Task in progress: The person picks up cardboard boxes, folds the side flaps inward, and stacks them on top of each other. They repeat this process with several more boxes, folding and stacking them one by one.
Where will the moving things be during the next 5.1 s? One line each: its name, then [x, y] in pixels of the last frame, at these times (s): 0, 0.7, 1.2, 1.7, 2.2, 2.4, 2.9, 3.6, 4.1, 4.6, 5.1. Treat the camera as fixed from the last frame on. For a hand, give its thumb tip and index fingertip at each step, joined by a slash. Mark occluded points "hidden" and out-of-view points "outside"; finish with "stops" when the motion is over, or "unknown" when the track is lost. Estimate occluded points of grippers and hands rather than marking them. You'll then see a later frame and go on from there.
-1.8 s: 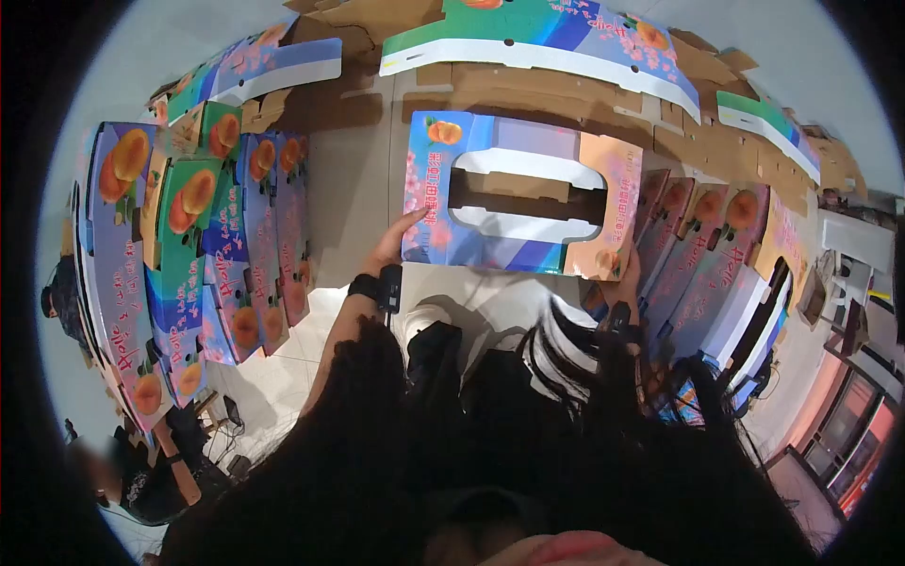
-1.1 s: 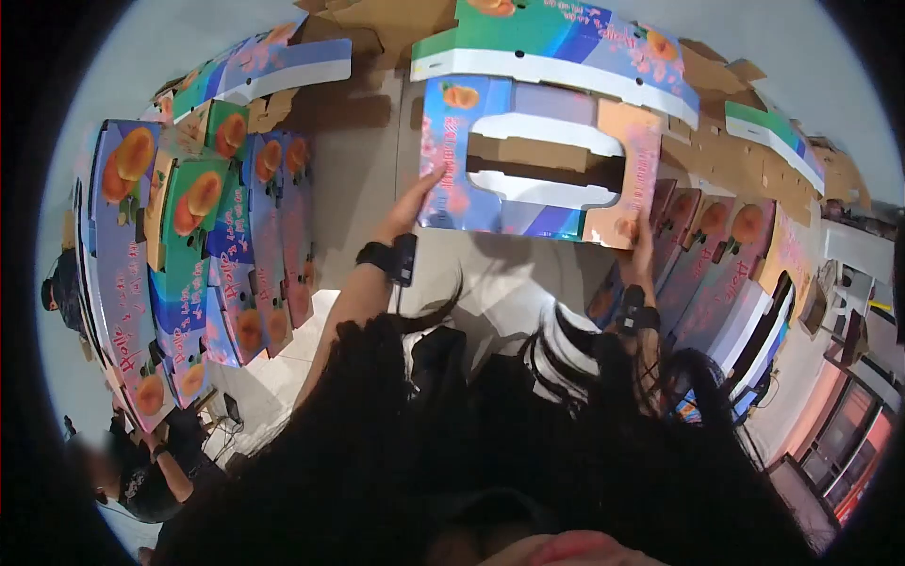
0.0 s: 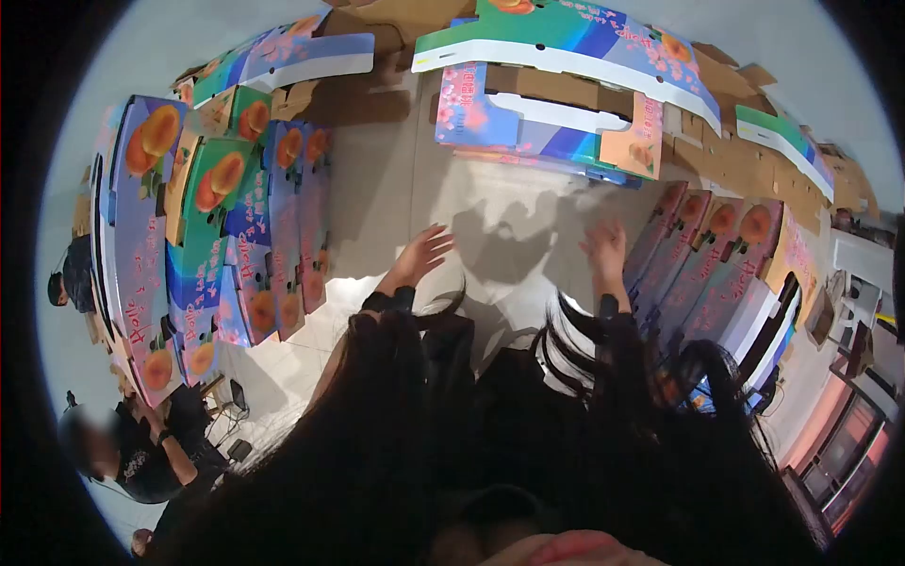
colorful peach carton: [549, 122] [547, 122] [547, 116] [549, 121] [546, 123] [547, 119] [545, 115] [555, 124] [517, 180] [523, 165] [527, 169]
left hand: [432, 227]/[447, 226] [413, 251]/[421, 247] [424, 220]/[430, 214] [433, 218]/[438, 209] [440, 194]/[434, 173] [450, 173]/[443, 155] [449, 154]/[457, 144] [440, 120]/[460, 120] [413, 207]/[429, 206] [422, 189]/[434, 185] [404, 234]/[389, 222]
right hand: [597, 228]/[618, 216] [589, 176]/[605, 133] [581, 156]/[597, 115] [599, 180]/[588, 130] [596, 183]/[592, 130] [575, 171]/[569, 106] [557, 167]/[558, 100] [664, 166]/[638, 159] [628, 224]/[604, 217] [636, 217]/[619, 207] [629, 233]/[652, 227]

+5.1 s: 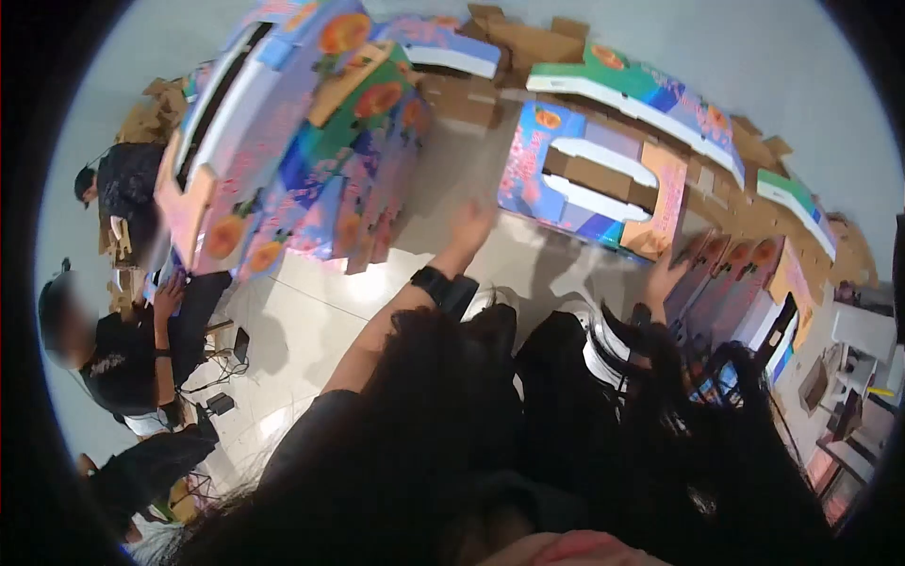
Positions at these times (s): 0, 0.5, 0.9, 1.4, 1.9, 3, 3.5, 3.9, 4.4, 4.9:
colorful peach carton: [247, 127] [247, 127] [226, 117] [201, 140] [231, 120] [261, 150] [283, 189] [275, 212] [275, 199] [323, 121]
left hand: [496, 206]/[477, 199] [165, 277]/[140, 274] [184, 245]/[214, 224] [169, 266]/[199, 248] [183, 243]/[212, 233] [199, 262]/[224, 245] [219, 318]/[241, 303] [207, 351]/[224, 325] [129, 337]/[149, 303] [126, 369]/[141, 335]
right hand: [667, 246]/[683, 248] [556, 369]/[560, 342] [514, 400]/[519, 394] [435, 353]/[444, 340] [479, 395]/[481, 385] [520, 343]/[525, 330] [519, 327]/[534, 312] [350, 189]/[428, 159] [219, 236]/[284, 207] [220, 198]/[278, 190]

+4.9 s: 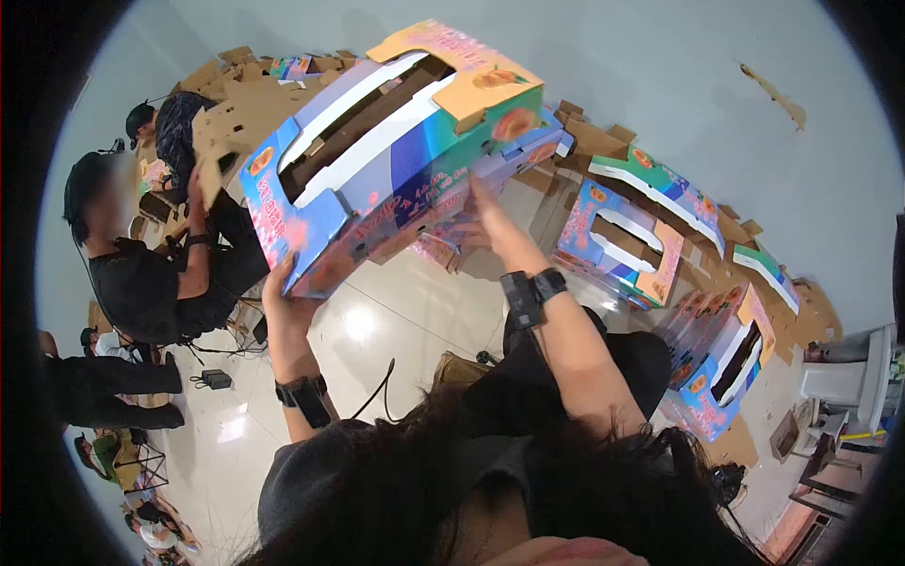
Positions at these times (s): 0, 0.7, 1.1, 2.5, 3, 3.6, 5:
colorful peach carton: [516, 158] [435, 153] stops
colorful peach carton: [382, 149] [679, 258] [687, 296] [753, 201] [721, 245] [692, 236] [752, 373]
left hand: [284, 258]/[303, 239] [560, 329]/[552, 281] [593, 398]/[575, 312] [729, 201]/[712, 182] [662, 206]/[654, 209] [643, 254]/[627, 259] [662, 344]/[650, 338]
right hand: [475, 172]/[474, 186] [770, 345]/[757, 312] [742, 345]/[734, 325] [780, 330]/[759, 299] [768, 325]/[759, 309] [734, 316]/[736, 304] [727, 423]/[724, 427]

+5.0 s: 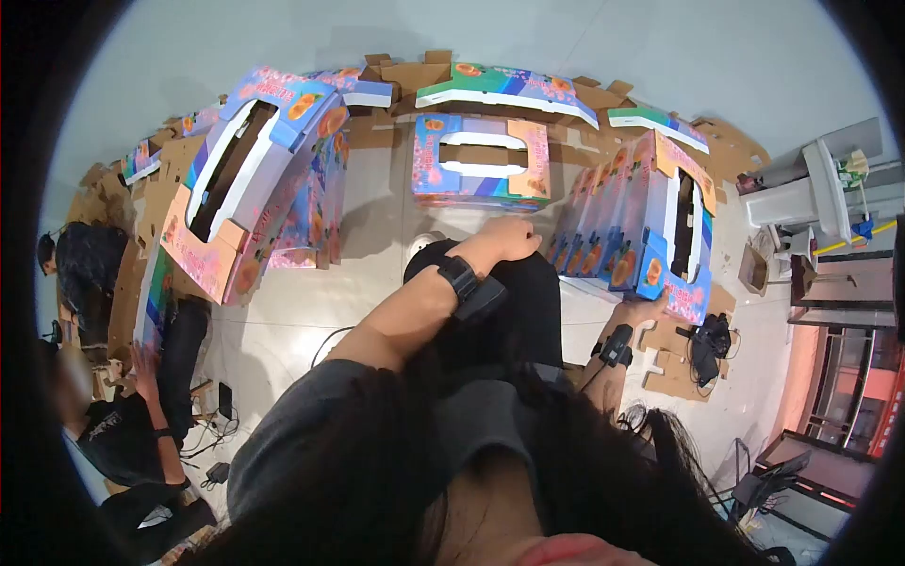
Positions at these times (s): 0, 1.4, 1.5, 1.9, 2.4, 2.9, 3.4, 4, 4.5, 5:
colorful peach carton: [247, 177] [247, 177] [247, 177] [247, 177] [247, 177] [244, 177] [247, 162] [546, 77] [554, 162] [474, 273]
left hand: [539, 239]/[527, 238] [537, 241]/[525, 239] [536, 239]/[526, 230] [388, 195]/[393, 185] [214, 312]/[238, 297] [214, 278]/[228, 264] [250, 282]/[261, 255] [502, 326]/[508, 273] [307, 221]/[374, 191] [335, 292]/[348, 279]
right hand: [666, 288]/[669, 292] [659, 280]/[651, 277] [659, 278]/[651, 273] [661, 273]/[672, 290] [620, 233]/[648, 230] [537, 235]/[551, 212] [499, 267]/[505, 249] [527, 287]/[563, 229] [673, 271]/[664, 248] [636, 191]/[616, 185]

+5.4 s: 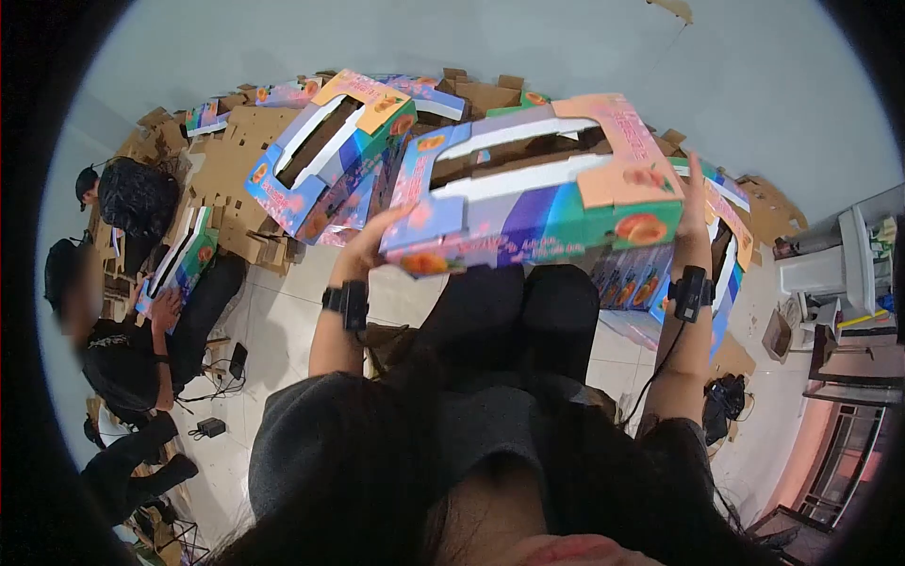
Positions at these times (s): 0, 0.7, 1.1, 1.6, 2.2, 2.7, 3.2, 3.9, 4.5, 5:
left hand: [408, 206]/[426, 215] [453, 181]/[463, 184] [474, 176]/[470, 176] [482, 175]/[472, 177] [476, 183]/[474, 193] [479, 179]/[477, 182] [462, 230]/[456, 232] [293, 247]/[304, 244] [274, 227]/[299, 246] [285, 221]/[304, 243]
right hand: [683, 153]/[644, 145] [616, 211]/[604, 209] [593, 210]/[595, 204] [594, 202]/[598, 202] [603, 204]/[598, 210] [604, 214]/[598, 218] [584, 230]/[588, 228] outside unknown

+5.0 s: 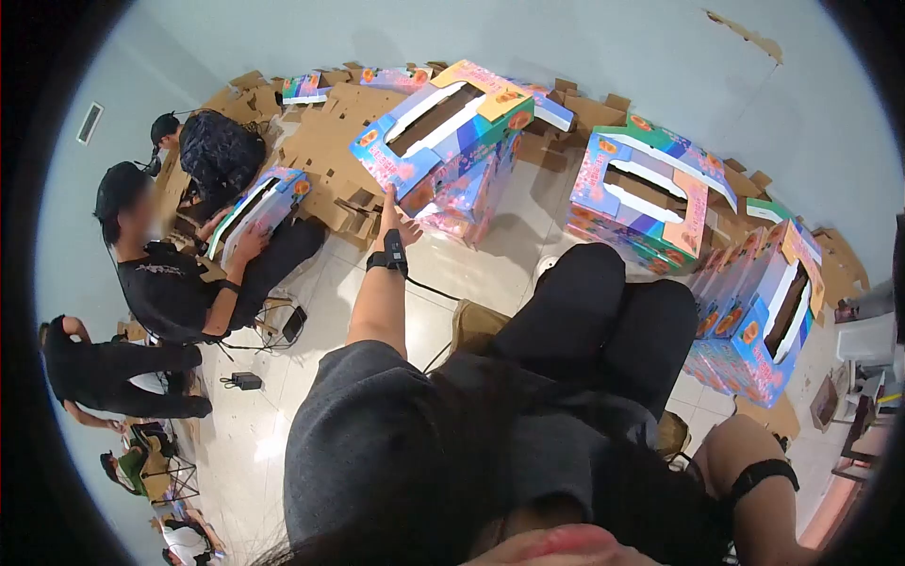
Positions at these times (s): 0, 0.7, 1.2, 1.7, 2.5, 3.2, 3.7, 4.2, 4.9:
colorful peach carton with green side: [443, 130] [442, 128] [443, 127] [485, 125] [678, 170] [658, 167] [651, 175] [654, 172] [646, 175]
left hand: [391, 187]/[402, 216] [389, 187]/[403, 208] [400, 172]/[412, 173] [416, 182]/[433, 179] [601, 165]/[614, 179] [592, 168]/[588, 169] [579, 178]/[585, 181] [578, 172]/[559, 178] [443, 189]/[453, 214]

